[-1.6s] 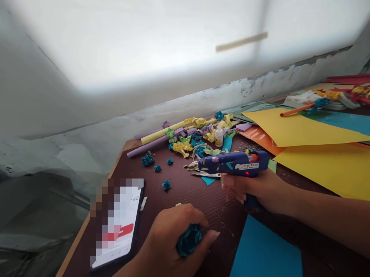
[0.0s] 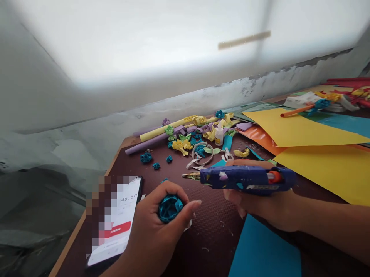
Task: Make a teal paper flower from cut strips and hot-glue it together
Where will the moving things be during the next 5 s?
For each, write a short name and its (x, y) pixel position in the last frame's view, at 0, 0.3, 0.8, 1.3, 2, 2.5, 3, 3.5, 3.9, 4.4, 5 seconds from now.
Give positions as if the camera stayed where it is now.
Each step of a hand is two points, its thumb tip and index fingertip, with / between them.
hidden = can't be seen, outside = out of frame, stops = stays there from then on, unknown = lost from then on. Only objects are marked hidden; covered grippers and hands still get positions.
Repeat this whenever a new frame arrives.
blue hot glue gun: (246, 178) (237, 192) (233, 197) (232, 204) (239, 218) (240, 211) (240, 215) (240, 213) (240, 218) (239, 215) (240, 222)
teal paper flower: (171, 209) (168, 203) (172, 207) (173, 208) (175, 213) (180, 210) (175, 211) stops
left hand: (196, 197)/(185, 206) (187, 200)/(180, 201) (185, 208)/(184, 204) (182, 210)/(184, 208) (195, 202)/(187, 209) (192, 213)/(189, 205) (184, 210)/(186, 207) (185, 208)/(186, 207) (185, 211)/(186, 209) (190, 207)/(188, 209) (195, 203)/(186, 209)
right hand: (223, 200)/(230, 195) (219, 213)/(228, 207) (217, 218)/(225, 211) (217, 222)/(227, 216) (230, 226)/(234, 224) (227, 218)/(234, 221) (230, 219)/(236, 222) (226, 214)/(234, 221) (229, 218)/(236, 222) (228, 217)/(234, 219) (223, 227)/(233, 222)

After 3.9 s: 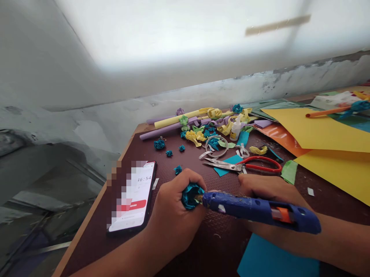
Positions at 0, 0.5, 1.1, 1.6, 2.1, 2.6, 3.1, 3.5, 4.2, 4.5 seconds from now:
blue hot glue gun: (259, 211) (257, 208) (259, 215) (257, 212) (260, 220) (258, 217) (257, 216) (261, 213) (255, 217) (262, 227)
left hand: (200, 197)/(203, 194) (205, 194)/(205, 195) (211, 190)/(203, 195) (204, 190)/(202, 191) (212, 188)/(203, 194) (209, 189)/(204, 193) (210, 189)/(205, 194) (197, 195)/(203, 197) (210, 189)/(204, 196) (211, 190)/(203, 198)
right hand: (245, 209)/(255, 213) (244, 209)/(252, 211) (238, 217)/(252, 213) (232, 220)/(244, 212) (243, 225)/(256, 218) (241, 224)/(256, 215) (242, 221)/(256, 214) (249, 214)/(258, 211) (247, 219)/(258, 215) (246, 232)/(258, 219)

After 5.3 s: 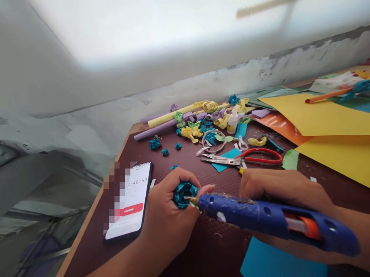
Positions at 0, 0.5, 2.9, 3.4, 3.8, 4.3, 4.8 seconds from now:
blue hot glue gun: (272, 220) hidden outside (366, 104) (329, 139) (322, 143) (322, 143)
teal paper flower: (185, 195) (189, 196) hidden hidden hidden (219, 234) (223, 239)
left hand: (207, 186)/(200, 192) (214, 190)/(199, 191) unknown
right hand: (248, 226)/(254, 220) (334, 105)/outside outside/(369, 119) outside/(363, 127) (346, 140)/(349, 135) (182, 155)/(183, 156) (173, 169)/(175, 169)

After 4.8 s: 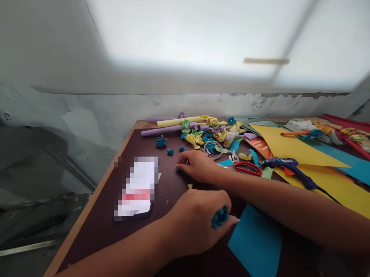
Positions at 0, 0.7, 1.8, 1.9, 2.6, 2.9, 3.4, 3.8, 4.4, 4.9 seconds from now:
teal paper flower: (220, 218) (208, 193) (210, 197) (210, 197) (210, 196) (211, 197) (209, 191) (211, 195) (213, 188) (206, 189)
small teal paper bud: (177, 168) (211, 191) (211, 197) (211, 196) (211, 196) (211, 196) (208, 190) hidden hidden hidden
left hand: (235, 221)/(226, 216) (226, 198)/(217, 198) (235, 211)/(220, 198) (237, 215)/(220, 198) (235, 206)/(228, 199) (234, 210)/(226, 198) (231, 201)/(218, 193) (214, 188)/(214, 197) (229, 197)/(217, 190) (216, 194)/(218, 190)
right hand: (178, 166)/(179, 167) (217, 197)/(217, 195) (222, 197)/(218, 198) (223, 199)/(219, 199) (219, 194)/(215, 196) (219, 190)/(216, 194) (225, 186)/(218, 184) (218, 204)/(215, 190) (224, 191)/(221, 188) (213, 187)/(212, 185)

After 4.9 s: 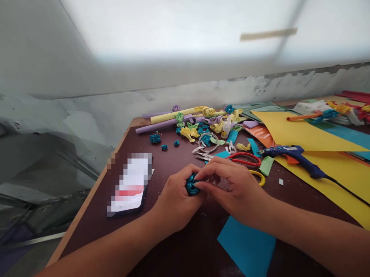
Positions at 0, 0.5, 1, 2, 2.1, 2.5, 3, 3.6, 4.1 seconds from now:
teal paper flower: (193, 185) (192, 187) (194, 195) (190, 179) (190, 180) (191, 188) (188, 188) (190, 174) (192, 176)
left hand: (204, 189)/(206, 185) (206, 194)/(201, 191) (210, 204)/(207, 201) (198, 179)/(198, 175) (198, 179)/(199, 177) (200, 190)/(197, 193) (204, 188)/(199, 187) (197, 179)/(200, 164) (199, 182)/(207, 167)
right hand: (198, 183)/(197, 181) (206, 185)/(196, 189) (206, 194)/(199, 197) (194, 174)/(195, 178) (195, 174)/(195, 178) (197, 182)/(195, 188) (202, 190)/(201, 187) (198, 174)/(200, 172) (201, 173)/(200, 178)

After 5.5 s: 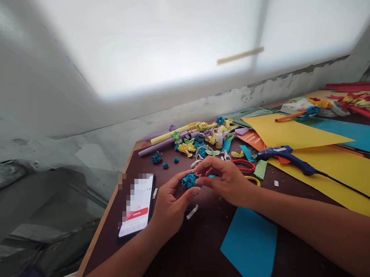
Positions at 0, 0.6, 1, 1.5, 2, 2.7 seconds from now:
teal paper flower: (190, 182) (186, 175) (167, 156) (164, 152) (157, 159) (156, 158)
left hand: (198, 186)/(194, 173) (189, 180)/(188, 167) (172, 159)/(173, 153) (168, 152)/(166, 148) (148, 154)/(146, 151) (158, 159)/(157, 155)
right hand: (196, 181)/(195, 173) (202, 160)/(199, 159) (201, 166)/(197, 164) (199, 168)/(195, 167) (201, 166)/(196, 167) (178, 164)/(183, 163)

